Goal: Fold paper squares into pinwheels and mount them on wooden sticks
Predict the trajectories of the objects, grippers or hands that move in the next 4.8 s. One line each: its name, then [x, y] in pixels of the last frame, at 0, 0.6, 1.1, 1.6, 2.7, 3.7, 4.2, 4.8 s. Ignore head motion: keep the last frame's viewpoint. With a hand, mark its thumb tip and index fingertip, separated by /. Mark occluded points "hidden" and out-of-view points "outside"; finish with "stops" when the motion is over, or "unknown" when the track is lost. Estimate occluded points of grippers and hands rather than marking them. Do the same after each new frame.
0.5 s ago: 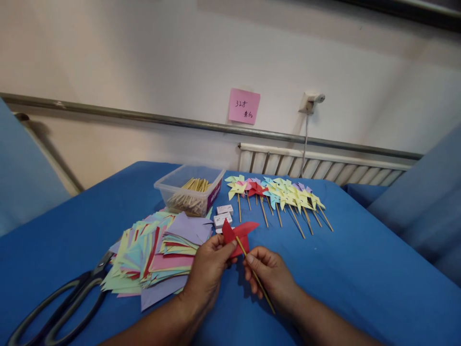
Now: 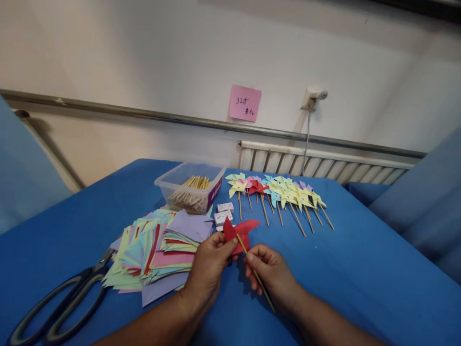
right hand: [245, 253]/[247, 263] [244, 254]/[247, 263] [244, 256]/[249, 265] [244, 256]/[250, 266] [249, 258]/[243, 244] stops

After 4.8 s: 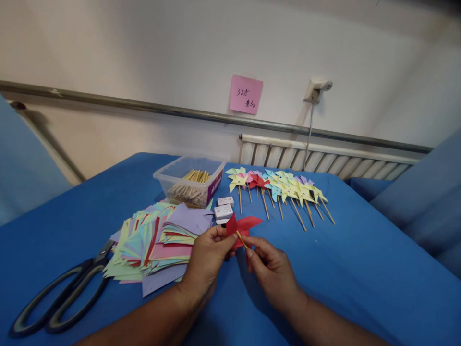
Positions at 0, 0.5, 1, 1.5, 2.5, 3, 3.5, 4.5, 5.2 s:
red paper pinwheel on a wooden stick: [240, 231] [240, 231] [239, 230] [240, 230] [242, 227] [243, 227] [242, 227] [249, 224] [246, 227]
left hand: [241, 234]/[234, 236] [241, 234]/[234, 231] [238, 230]/[235, 229] [238, 229]/[235, 231] [237, 234]/[238, 231] [239, 234]/[240, 230] [240, 237]/[240, 228] [247, 239]/[245, 236] [248, 243]/[244, 238]
right hand: [248, 252]/[240, 239] [249, 251]/[240, 240] [249, 254]/[238, 242] [250, 253]/[240, 241] [248, 247]/[251, 256] [249, 246]/[252, 256] [248, 246]/[252, 256] [255, 238]/[250, 254] [251, 241]/[246, 254]

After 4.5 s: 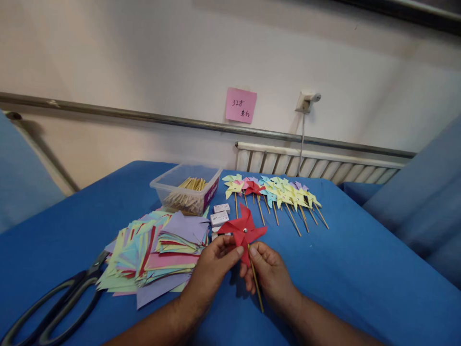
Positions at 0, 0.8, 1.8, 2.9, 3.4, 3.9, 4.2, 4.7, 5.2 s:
red paper pinwheel on a wooden stick: [245, 232] [242, 234] [241, 235] [239, 237] [229, 236] [228, 237] [228, 238] [224, 234] [251, 202]
left hand: [243, 246]/[241, 243] [244, 250]/[241, 246] [240, 245]/[238, 245] [240, 242]/[238, 252] [233, 238]/[230, 250] [229, 236]/[226, 251] [229, 237]/[228, 249] [227, 234]/[225, 246] [241, 249]/[241, 254]
right hand: [250, 246]/[246, 261] [247, 248]/[243, 261] [246, 250]/[241, 261] [244, 252]/[240, 264] [236, 267]/[237, 272] [230, 278]/[235, 282] [229, 280]/[234, 283] [223, 296]/[231, 295] [248, 236]/[250, 245]

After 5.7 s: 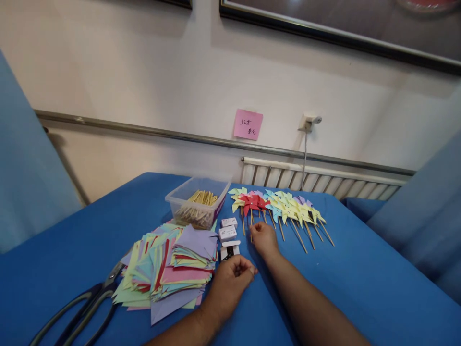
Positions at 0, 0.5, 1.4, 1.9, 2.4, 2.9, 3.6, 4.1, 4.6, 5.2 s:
purple paper square: [197, 240] [197, 240] [197, 240] [197, 240] [197, 240] [197, 240] [201, 241] [197, 223] [194, 223] [236, 274]
left hand: [253, 271]/[253, 274] [254, 270]/[254, 274] [255, 274]/[256, 279] [222, 236]/[221, 237] [211, 255]/[210, 235] [200, 257]/[201, 246] [200, 249]/[202, 250] [179, 231]/[179, 225] [177, 229]/[172, 226] [224, 257]/[219, 259]
right hand: [251, 226]/[250, 233] [252, 226]/[252, 230] [250, 233]/[250, 235] [238, 265]/[241, 272] [231, 281]/[232, 283] [234, 286]/[229, 287] [233, 288]/[228, 289] [233, 289]/[228, 289] [232, 287]/[228, 289] [269, 257]/[250, 273]

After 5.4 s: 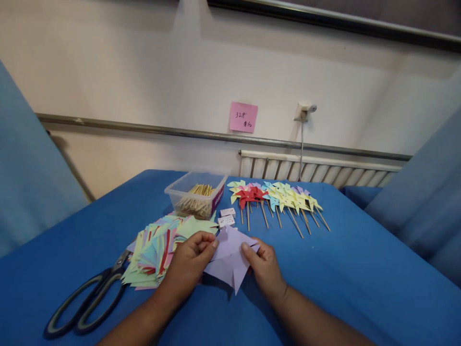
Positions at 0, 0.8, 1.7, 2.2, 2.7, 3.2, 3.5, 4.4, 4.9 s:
purple paper square: [230, 257] [224, 247] [223, 246] [219, 243] [219, 244] stops
left hand: [222, 242]/[217, 245] [226, 244]/[228, 250] [223, 242]/[232, 244] [219, 239]/[224, 234] [219, 240]/[226, 231] [222, 243]/[229, 236] [224, 244]/[230, 240] [229, 250]/[234, 244] [230, 251]/[233, 249]
right hand: [243, 245]/[241, 255] [240, 247]/[237, 262] [241, 246]/[235, 266] [252, 243]/[250, 231] [231, 273]/[222, 263] [233, 268]/[225, 265] [234, 259]/[232, 262] stops

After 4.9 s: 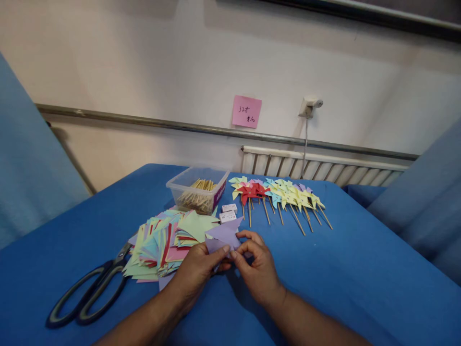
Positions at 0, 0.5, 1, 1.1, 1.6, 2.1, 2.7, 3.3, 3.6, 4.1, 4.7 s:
purple paper square: [225, 238] [228, 242] [234, 266] [234, 265] [239, 246] [237, 248] [227, 242] [224, 242] [227, 244] stops
left hand: [232, 246]/[235, 245] [230, 245]/[232, 251] [239, 264]/[242, 265] [240, 263]/[241, 263] [234, 251]/[239, 249] [236, 249]/[242, 252] [227, 242]/[232, 241] [227, 242]/[231, 242] [231, 247]/[233, 251] [232, 249]/[232, 255] [232, 250]/[234, 254]
right hand: [235, 253]/[235, 259] [242, 247]/[244, 242] [232, 262]/[234, 257] [230, 261]/[233, 257] [243, 242]/[239, 236] [241, 244]/[236, 236] [246, 244]/[245, 233] [231, 264]/[231, 264] [239, 255]/[240, 261] stops

